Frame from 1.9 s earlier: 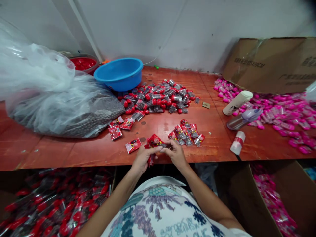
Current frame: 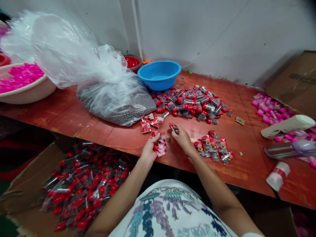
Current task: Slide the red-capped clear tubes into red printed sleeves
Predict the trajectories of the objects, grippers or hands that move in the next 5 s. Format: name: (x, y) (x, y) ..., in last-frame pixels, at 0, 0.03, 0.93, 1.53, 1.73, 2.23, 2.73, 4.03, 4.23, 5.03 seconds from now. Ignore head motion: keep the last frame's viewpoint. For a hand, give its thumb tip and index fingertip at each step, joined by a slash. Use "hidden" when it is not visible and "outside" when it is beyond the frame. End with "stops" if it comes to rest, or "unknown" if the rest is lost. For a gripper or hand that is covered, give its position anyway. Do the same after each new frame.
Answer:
bunch of red printed sleeves: (159, 143) (159, 143) (169, 143) (170, 143) (170, 143) (171, 140) (171, 141) (161, 141) (158, 140) (158, 143)
red-capped clear tube: (174, 129) (176, 130) (181, 144) (185, 144) (185, 144) (185, 145) (184, 144) hidden hidden hidden
red-capped clear tube: (163, 116) (163, 116) (163, 116) (163, 116) (163, 116) (163, 116) (163, 116) (163, 116) (164, 116) (167, 122)
left hand: (161, 133)/(161, 135) (161, 134)/(161, 135) (178, 140)/(172, 137) (180, 141)/(175, 134) (181, 142)/(175, 136) (185, 144)/(179, 134) (184, 144)/(179, 140) (166, 135)/(161, 130) (161, 131)/(157, 130) (158, 133)/(157, 133)
right hand: (174, 132)/(172, 126) (175, 133)/(173, 127) (182, 149)/(182, 140) (186, 151)/(185, 141) (186, 151)/(185, 141) (186, 152)/(185, 143) (186, 153)/(186, 142) (172, 131)/(167, 126) (168, 118)/(164, 113) (167, 122)/(169, 120)

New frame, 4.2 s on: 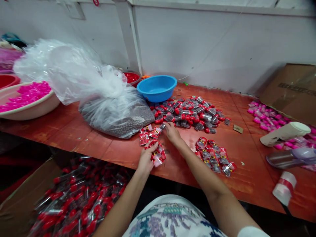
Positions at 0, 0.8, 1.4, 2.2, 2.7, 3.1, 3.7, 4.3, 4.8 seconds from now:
bunch of red printed sleeves: (157, 153) (157, 156) (161, 154) (165, 155) (166, 157) (166, 158) (167, 157) (169, 157) (170, 159)
red-capped clear tube: (162, 127) (166, 133) (175, 152) (180, 155) stops
left hand: (159, 144)/(156, 142) (156, 146)/(155, 145) (161, 145)/(159, 144) (168, 147)/(164, 145) (168, 147)/(164, 145) (168, 147)/(164, 144) (173, 149)/(168, 145) (178, 154)/(171, 144) (180, 159)/(174, 145)
right hand: (166, 129)/(163, 125) (165, 133)/(168, 131) (176, 158)/(176, 146) (180, 162)/(180, 149) (181, 163)/(181, 150) (181, 163)/(182, 150) (182, 164)/(181, 152) stops

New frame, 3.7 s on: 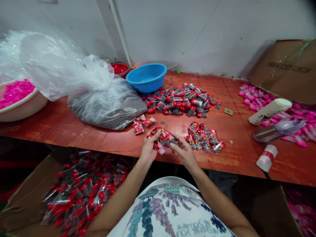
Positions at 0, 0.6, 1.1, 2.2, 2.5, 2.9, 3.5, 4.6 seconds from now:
bunch of red printed sleeves: (157, 140) (158, 140) (160, 141) (161, 138) (163, 137) (165, 138) (170, 136) (164, 131)
red-capped clear tube: (170, 139) (171, 140) (170, 138) (173, 137) (173, 138) (177, 138) hidden hidden
left hand: (162, 132)/(158, 129) (166, 136)/(160, 128) (169, 140)/(164, 129) (173, 140)/(169, 136) (175, 141)/(170, 136) (175, 140)/(173, 138) (174, 135)/(170, 124) (165, 128)/(167, 130)
right hand: (171, 145)/(171, 134) (172, 147)/(170, 136) (173, 147)/(171, 135) (174, 145)/(176, 136) (173, 146)/(175, 136) (176, 144)/(176, 141) (178, 140)/(176, 135) (171, 131)/(169, 130)

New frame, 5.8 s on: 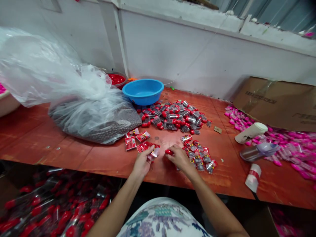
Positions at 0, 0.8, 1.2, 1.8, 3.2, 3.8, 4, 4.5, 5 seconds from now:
bunch of red printed sleeves: (148, 150) (150, 154) (151, 154) (151, 153) stops
red-capped clear tube: (170, 153) (165, 157) (166, 156) (167, 156) (168, 158) (170, 157) (168, 160) (169, 158) (169, 157)
left hand: (154, 147)/(153, 147) (156, 149)/(154, 150) (159, 149)/(156, 150) (161, 150)/(158, 149) (161, 149)/(157, 149) (164, 150)/(160, 149) (165, 151)/(161, 150) (172, 158)/(167, 154) (170, 162)/(166, 154)
right hand: (169, 154)/(167, 154) (164, 164)/(165, 150) (165, 162)/(167, 147) (167, 162)/(169, 147) (168, 165)/(168, 152) (170, 163)/(171, 151) (167, 167)/(169, 159) (170, 166)/(168, 160) (172, 163)/(170, 162)

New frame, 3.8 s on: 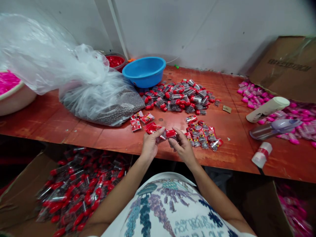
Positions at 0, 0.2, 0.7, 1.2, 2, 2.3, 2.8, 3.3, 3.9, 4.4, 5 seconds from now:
bunch of red printed sleeves: (155, 130) (154, 130) (155, 130) (154, 131) (155, 128) (154, 127) (156, 129) (153, 130) (162, 132) (159, 134) (144, 134)
red-capped clear tube: (172, 135) (170, 138) (170, 136) (170, 135) (171, 135) (170, 133) (171, 135) (169, 137) (175, 137) (179, 140) (179, 140)
red-capped clear tube: hidden hidden hidden hidden hidden hidden hidden hidden hidden (174, 105) (167, 106)
left hand: (164, 128)/(161, 127) (165, 129)/(161, 129) (171, 135)/(167, 132) (169, 138)/(166, 131) (170, 136)/(165, 124) (169, 133)/(163, 128) (172, 135)/(167, 130) (167, 135)/(160, 124) (177, 138)/(173, 135) (168, 133)/(165, 129) (150, 129)/(147, 126)
right hand: (171, 140)/(172, 130) (168, 143)/(170, 137) (170, 142)/(169, 137) (172, 140)/(170, 139) (174, 140)/(175, 131) (174, 140)/(175, 135) (173, 142)/(174, 136) (173, 144)/(174, 132) (177, 144)/(178, 139) (198, 117)/(195, 113) (170, 112)/(169, 106)

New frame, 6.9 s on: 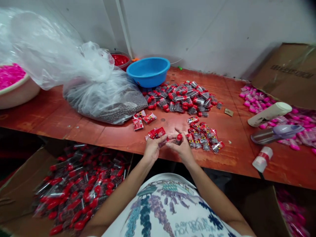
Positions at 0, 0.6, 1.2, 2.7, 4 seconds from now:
bunch of red printed sleeves: (157, 134) (156, 134) (155, 134) (160, 131) (161, 129)
left hand: (167, 136)/(163, 135) (164, 133)/(160, 132) (164, 131)/(161, 130) (175, 137)/(170, 132) (174, 133)/(170, 130)
right hand: (170, 143)/(177, 128) (176, 141)/(177, 130) (169, 144)/(172, 136) (176, 141)/(178, 137) (179, 143)/(180, 134)

